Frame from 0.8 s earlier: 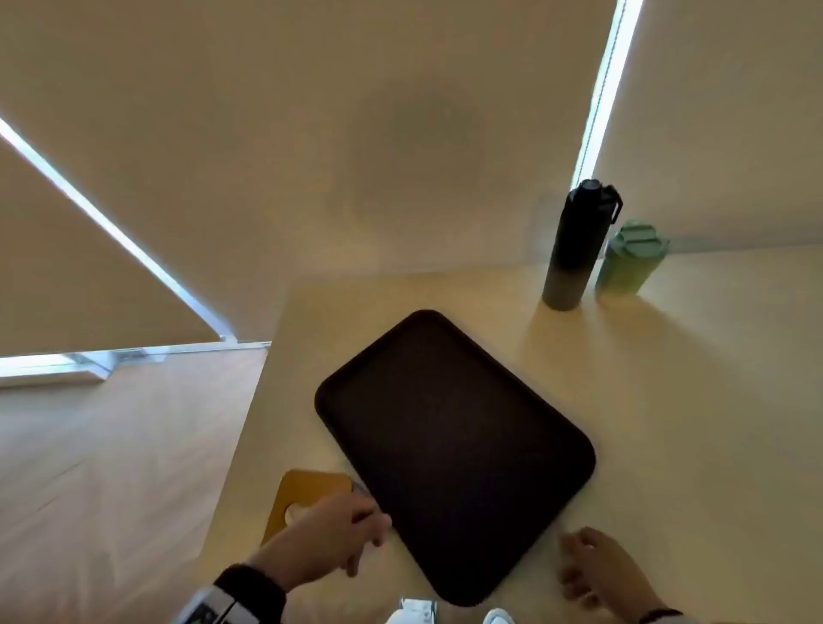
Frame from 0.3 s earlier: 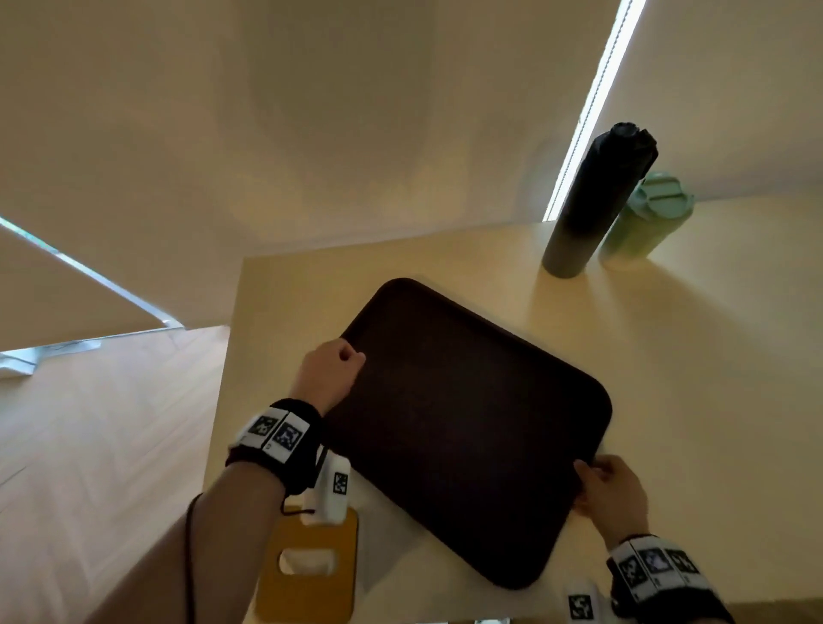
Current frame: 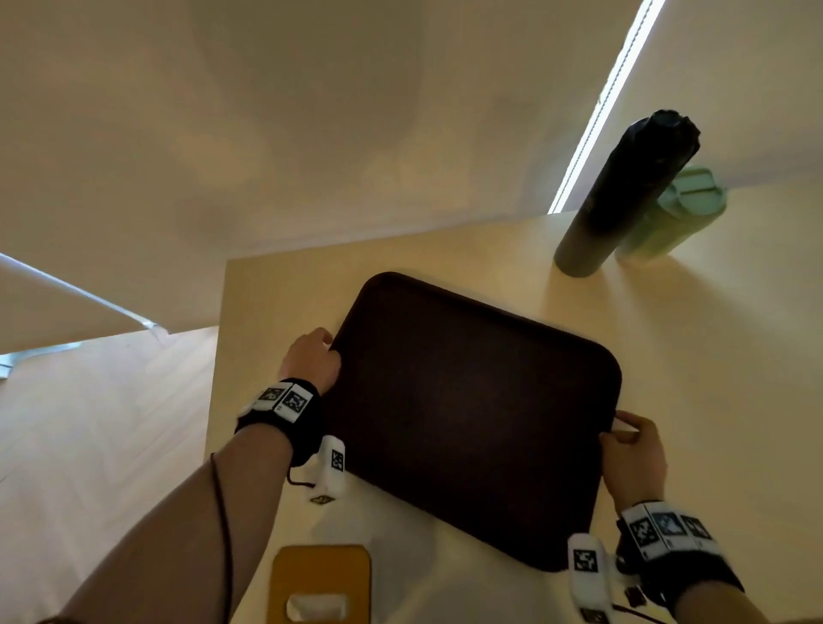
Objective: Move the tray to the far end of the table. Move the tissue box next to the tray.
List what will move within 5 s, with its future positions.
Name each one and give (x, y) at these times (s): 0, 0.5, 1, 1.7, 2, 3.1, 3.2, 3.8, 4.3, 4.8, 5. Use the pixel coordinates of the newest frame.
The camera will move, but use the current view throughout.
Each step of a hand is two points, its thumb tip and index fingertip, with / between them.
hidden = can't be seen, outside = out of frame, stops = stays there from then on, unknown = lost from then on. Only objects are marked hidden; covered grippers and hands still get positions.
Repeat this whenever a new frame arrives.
dark brown tray: (463, 416) (447, 358) (439, 318) (436, 310) (436, 311) (447, 307) stops
tissue box with yellow wooden lid: (319, 602) (319, 602) (319, 602) (319, 602) (319, 602) (319, 602) (319, 602) (270, 519) (222, 321) (232, 266) (232, 264)
left hand: (333, 351)/(332, 343) (309, 351)/(316, 351) (310, 332)/(316, 332) (311, 322)/(316, 322) (310, 321)/(316, 322) (255, 561)/(265, 568) (257, 589)/(270, 586) (227, 504)/(246, 507) (196, 306)/(207, 321) (209, 257)/(211, 271) (211, 256)/(214, 269)
right hand: (603, 435)/(615, 418) (581, 343)/(581, 322) (567, 294)/(562, 268) (562, 280)/(555, 258) (562, 280)/(555, 258) (388, 543)/(382, 514) (376, 574)/(371, 525) (318, 485)/(317, 460) (261, 303)/(258, 298) (267, 251)/(268, 250) (268, 250)/(269, 248)

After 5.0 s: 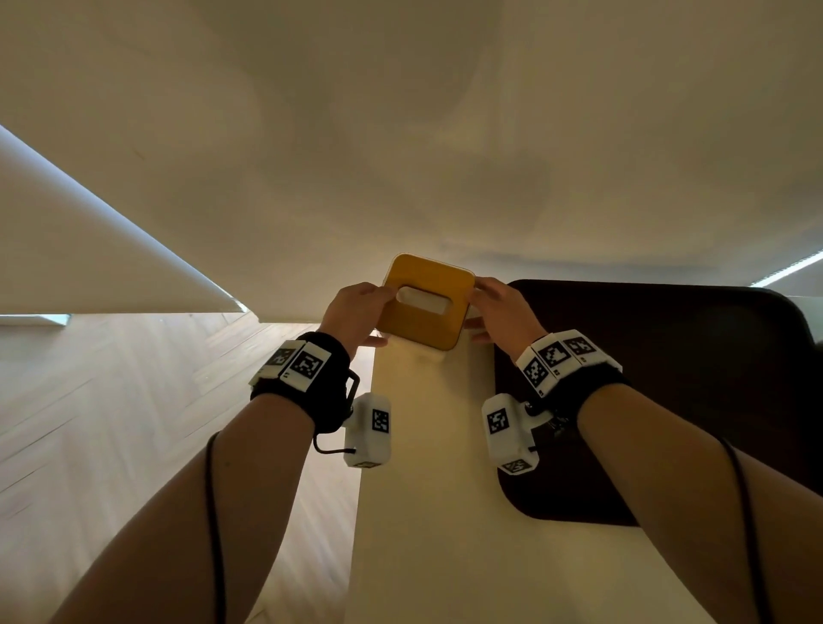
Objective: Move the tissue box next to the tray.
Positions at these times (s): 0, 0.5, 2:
left hand: (395, 286)/(393, 301) (378, 286)/(385, 286) (380, 295)/(380, 293)
right hand: (468, 290)/(458, 283) (461, 307)/(468, 291) (466, 299)/(467, 275)

